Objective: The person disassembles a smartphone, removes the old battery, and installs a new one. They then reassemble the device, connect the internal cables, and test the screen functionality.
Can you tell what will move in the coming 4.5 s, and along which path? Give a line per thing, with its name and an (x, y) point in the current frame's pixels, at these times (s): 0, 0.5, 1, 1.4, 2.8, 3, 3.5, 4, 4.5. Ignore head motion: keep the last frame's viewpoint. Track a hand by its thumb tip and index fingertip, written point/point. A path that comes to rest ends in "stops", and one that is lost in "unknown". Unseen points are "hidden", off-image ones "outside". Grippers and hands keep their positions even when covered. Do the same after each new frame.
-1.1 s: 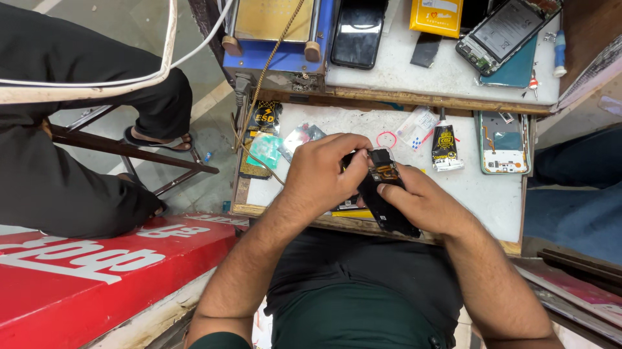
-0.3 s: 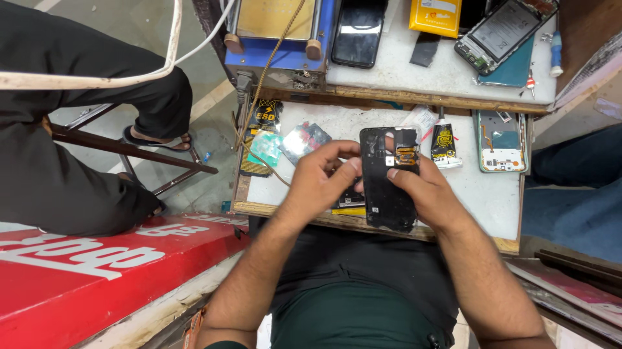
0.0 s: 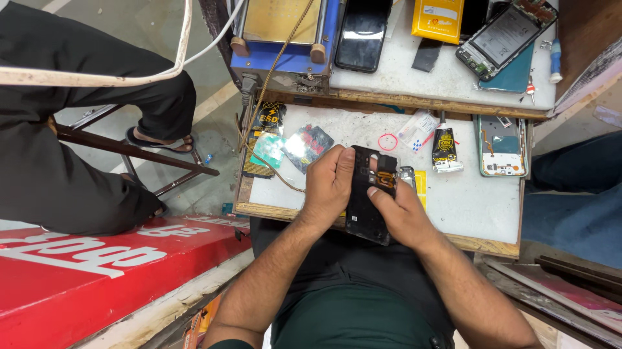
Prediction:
black phone back cover: (370, 195) (398, 164) (307, 25) outside hidden hidden outside stops
opened black smartphone: (406, 179) (406, 179) (406, 179) (406, 179) (406, 179) (406, 179) (378, 183) (381, 184) (379, 179)
flat yellow packet: (420, 187) (420, 187) (420, 187) (420, 187) (420, 187) (420, 187) (388, 204) (393, 203) (383, 146)
left hand: (353, 150)/(352, 165) (374, 192)/(385, 164) (291, 94)/(288, 54) outside outside unknown
right hand: (374, 192)/(366, 167) (404, 162)/(402, 150) (422, 169)/(411, 167) (427, 191)/(418, 189) (447, 181)/(441, 173) (448, 188)/(444, 179) (431, 210)/(432, 181) (433, 198)/(437, 174) (435, 198)/(429, 188)

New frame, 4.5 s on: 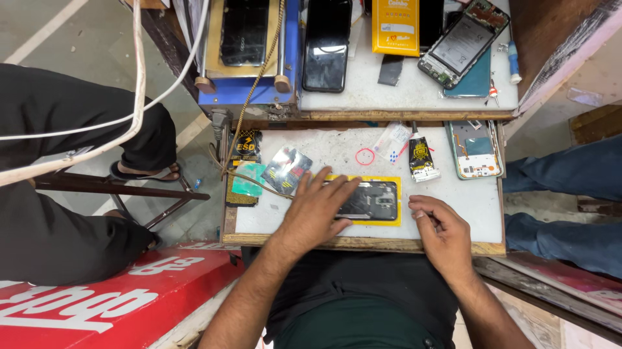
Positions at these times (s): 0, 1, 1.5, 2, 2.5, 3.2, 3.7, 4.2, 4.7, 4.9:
left hand: (348, 225)/(357, 177) (305, 191)/(301, 176) (334, 193)/(337, 178) (340, 173)/(333, 174) (335, 170)/(330, 169) (336, 173)/(328, 172) (334, 174)/(327, 173) (332, 175)/(329, 174) (332, 173)/(328, 173) (335, 177)/(329, 175)
right hand: (418, 213)/(412, 204) (421, 202)/(413, 205) (364, 238)/(354, 218) (347, 239)/(340, 211) (346, 232)/(340, 205) stops

